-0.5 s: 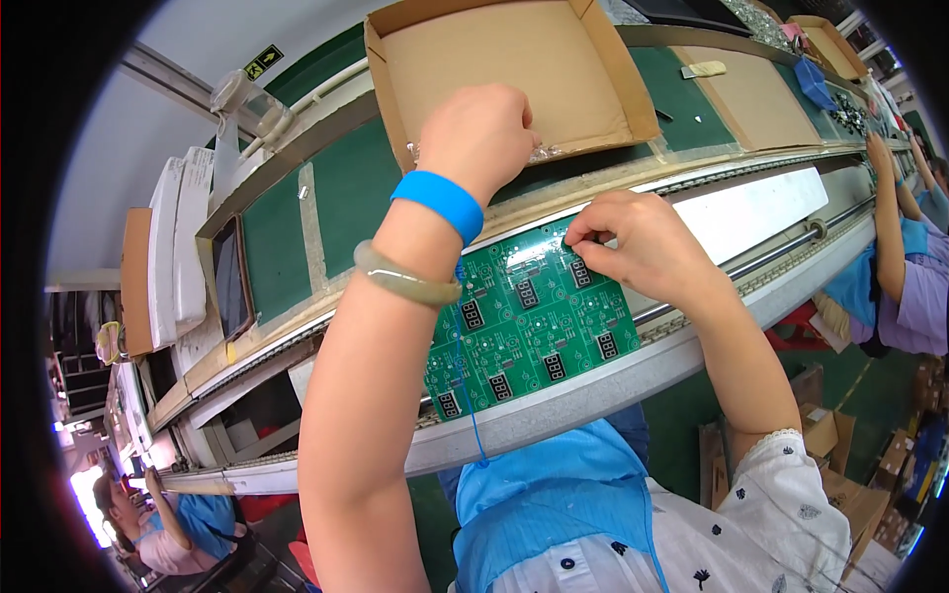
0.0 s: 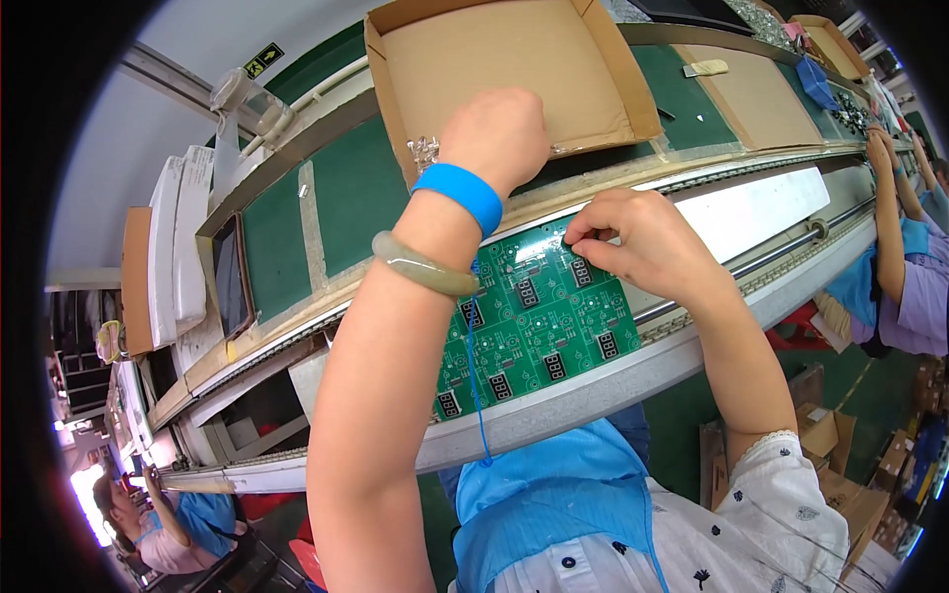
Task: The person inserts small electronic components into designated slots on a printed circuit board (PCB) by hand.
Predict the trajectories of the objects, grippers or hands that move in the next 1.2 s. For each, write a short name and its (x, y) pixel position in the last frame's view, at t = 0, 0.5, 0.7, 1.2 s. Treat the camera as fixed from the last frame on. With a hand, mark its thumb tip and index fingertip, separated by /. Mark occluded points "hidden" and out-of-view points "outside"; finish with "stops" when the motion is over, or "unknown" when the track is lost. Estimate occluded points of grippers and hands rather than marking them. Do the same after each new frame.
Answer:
small metallic electronic component: hidden (522, 122) (513, 115) (539, 110)
left hand: (533, 136)/(522, 130) (519, 119)/(514, 118) (514, 114)/(516, 117) (495, 103)/(493, 103)
right hand: (585, 249)/(578, 236) (571, 143)/(567, 130) (527, 119)/(529, 106) (548, 120)/(541, 112)

